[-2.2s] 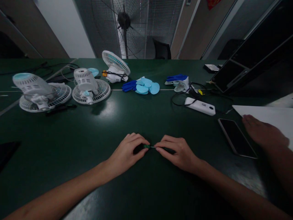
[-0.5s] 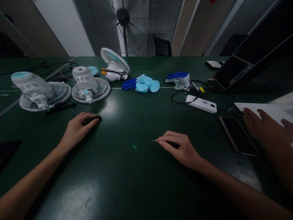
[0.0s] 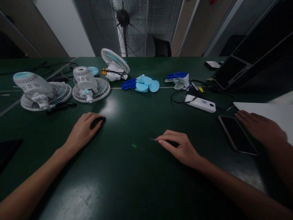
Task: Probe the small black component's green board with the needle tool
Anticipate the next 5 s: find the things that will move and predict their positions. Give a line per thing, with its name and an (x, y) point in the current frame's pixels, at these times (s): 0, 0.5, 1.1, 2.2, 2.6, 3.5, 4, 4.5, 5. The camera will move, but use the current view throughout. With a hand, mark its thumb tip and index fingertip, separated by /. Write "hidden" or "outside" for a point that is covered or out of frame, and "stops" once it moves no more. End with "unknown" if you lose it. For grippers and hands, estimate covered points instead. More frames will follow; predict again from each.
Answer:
tiny green circuit board: (134, 145) (134, 145) hidden hidden hidden hidden hidden (99, 117) (100, 117)
left hand: (103, 123)/(103, 118) (104, 125)/(103, 115) (121, 150)/(133, 148) (119, 147)/(128, 143) (118, 143)/(127, 136) (92, 116)/(92, 112) (94, 117)/(94, 112) (99, 120)/(100, 117) (100, 119)/(99, 115)

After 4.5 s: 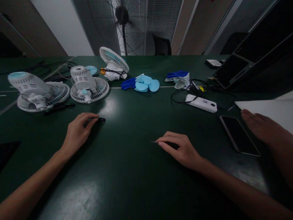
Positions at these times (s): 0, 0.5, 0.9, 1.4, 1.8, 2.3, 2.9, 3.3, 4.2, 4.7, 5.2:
dark-handled needle tool: (168, 144) (167, 144) (167, 144) (167, 144) (167, 143) (166, 144) (163, 151) (163, 153) (161, 158) (158, 159) (156, 160)
small black plastic housing: (101, 120) (101, 120) (101, 120) (101, 120) (102, 119) (109, 125) (135, 152) (137, 152) (138, 155) stops
tiny green circuit board: (98, 118) (99, 118) (99, 118) (100, 119) (100, 119) (107, 125) (123, 140) (136, 152) (138, 154) (136, 155) (136, 155)
left hand: (97, 121)/(98, 118) (98, 120)/(97, 116) (99, 120)/(98, 117) (100, 121)/(98, 117) (100, 121)/(98, 117) (109, 129)/(109, 122) (130, 157)/(137, 146) (130, 156)/(135, 151) (131, 158)/(138, 152) stops
right hand: (161, 145)/(155, 142) (161, 145)/(155, 142) (161, 144)/(155, 142) (161, 145)/(155, 143) (161, 146)/(155, 143) (161, 146)/(155, 144) (158, 155)/(152, 148) (161, 155)/(152, 150) (160, 159)/(149, 151) (160, 161)/(150, 155) (157, 164)/(147, 158)

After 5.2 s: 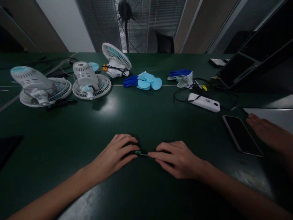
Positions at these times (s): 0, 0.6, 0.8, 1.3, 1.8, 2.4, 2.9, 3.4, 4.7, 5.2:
dark-handled needle tool: (158, 158) (159, 155) (156, 161) (160, 149) (164, 145) stops
small black plastic housing: (139, 153) (141, 153) (141, 153) (139, 149) (136, 145) (142, 162) (95, 112) stops
tiny green circuit board: (138, 152) (140, 154) (140, 153) (139, 152) (145, 156) hidden hidden hidden hidden hidden
left hand: (134, 157)/(140, 151) (135, 159)/(139, 153) (136, 158)/(137, 153) (135, 153)/(135, 150) (132, 150)/(131, 146) (133, 164)/(140, 157) (95, 117)/(92, 112) (87, 114)/(85, 110) (87, 113)/(87, 109) (85, 114)/(87, 109)
right hand: (159, 161)/(149, 155) (160, 159)/(151, 153) (156, 166)/(146, 160) (160, 158)/(149, 149) (161, 147)/(153, 138) stops

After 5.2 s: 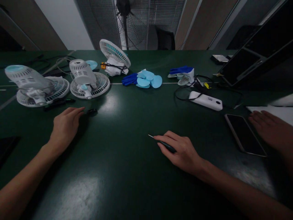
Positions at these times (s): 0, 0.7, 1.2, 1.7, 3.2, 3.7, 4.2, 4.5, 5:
small black plastic housing: (92, 112) (92, 112) (92, 112) (92, 112) (95, 111) (93, 111) (92, 111) (92, 112) (109, 120)
left hand: (82, 114)/(85, 108) (72, 123)/(76, 124) (78, 111)/(78, 109) (73, 120)/(79, 114) (94, 114)/(95, 109) (91, 113)/(89, 109) (90, 113)/(89, 108) (92, 115)/(91, 111) (109, 124)/(110, 120)

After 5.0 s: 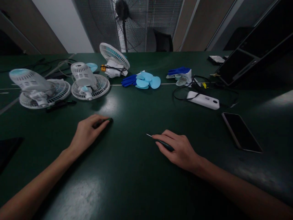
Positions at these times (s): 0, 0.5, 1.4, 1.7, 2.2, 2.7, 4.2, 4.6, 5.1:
dark-handled needle tool: (162, 142) (165, 151) (165, 145) stops
small black plastic housing: (109, 120) (142, 144) (143, 144) (143, 144) (113, 124) (99, 116) stops
tiny green circuit board: hidden (144, 144) hidden hidden (126, 144) (126, 144) hidden hidden hidden
left hand: (109, 124)/(110, 120) (144, 148)/(147, 144) (144, 148)/(146, 145) (144, 148)/(147, 144) (112, 128)/(115, 122) (114, 137)/(120, 129) (91, 113)/(89, 108) (88, 115)/(91, 110) (84, 120)/(89, 116)
right hand: (159, 144)/(152, 137) (163, 153)/(156, 148) (163, 149)/(156, 144) (164, 147)/(157, 142) stops

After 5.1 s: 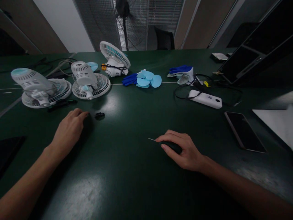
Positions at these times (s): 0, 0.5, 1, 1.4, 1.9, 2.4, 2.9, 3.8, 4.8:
tiny green circuit board: hidden (94, 113) (100, 113) (101, 113) hidden hidden hidden hidden hidden
left hand: (85, 119)/(90, 115) (93, 116)/(92, 112) (99, 116)/(99, 112) (99, 115)/(98, 112) (100, 117)/(102, 112) (100, 118)/(104, 110) (138, 154)/(151, 147) (151, 187)/(161, 182) (91, 114)/(93, 107)

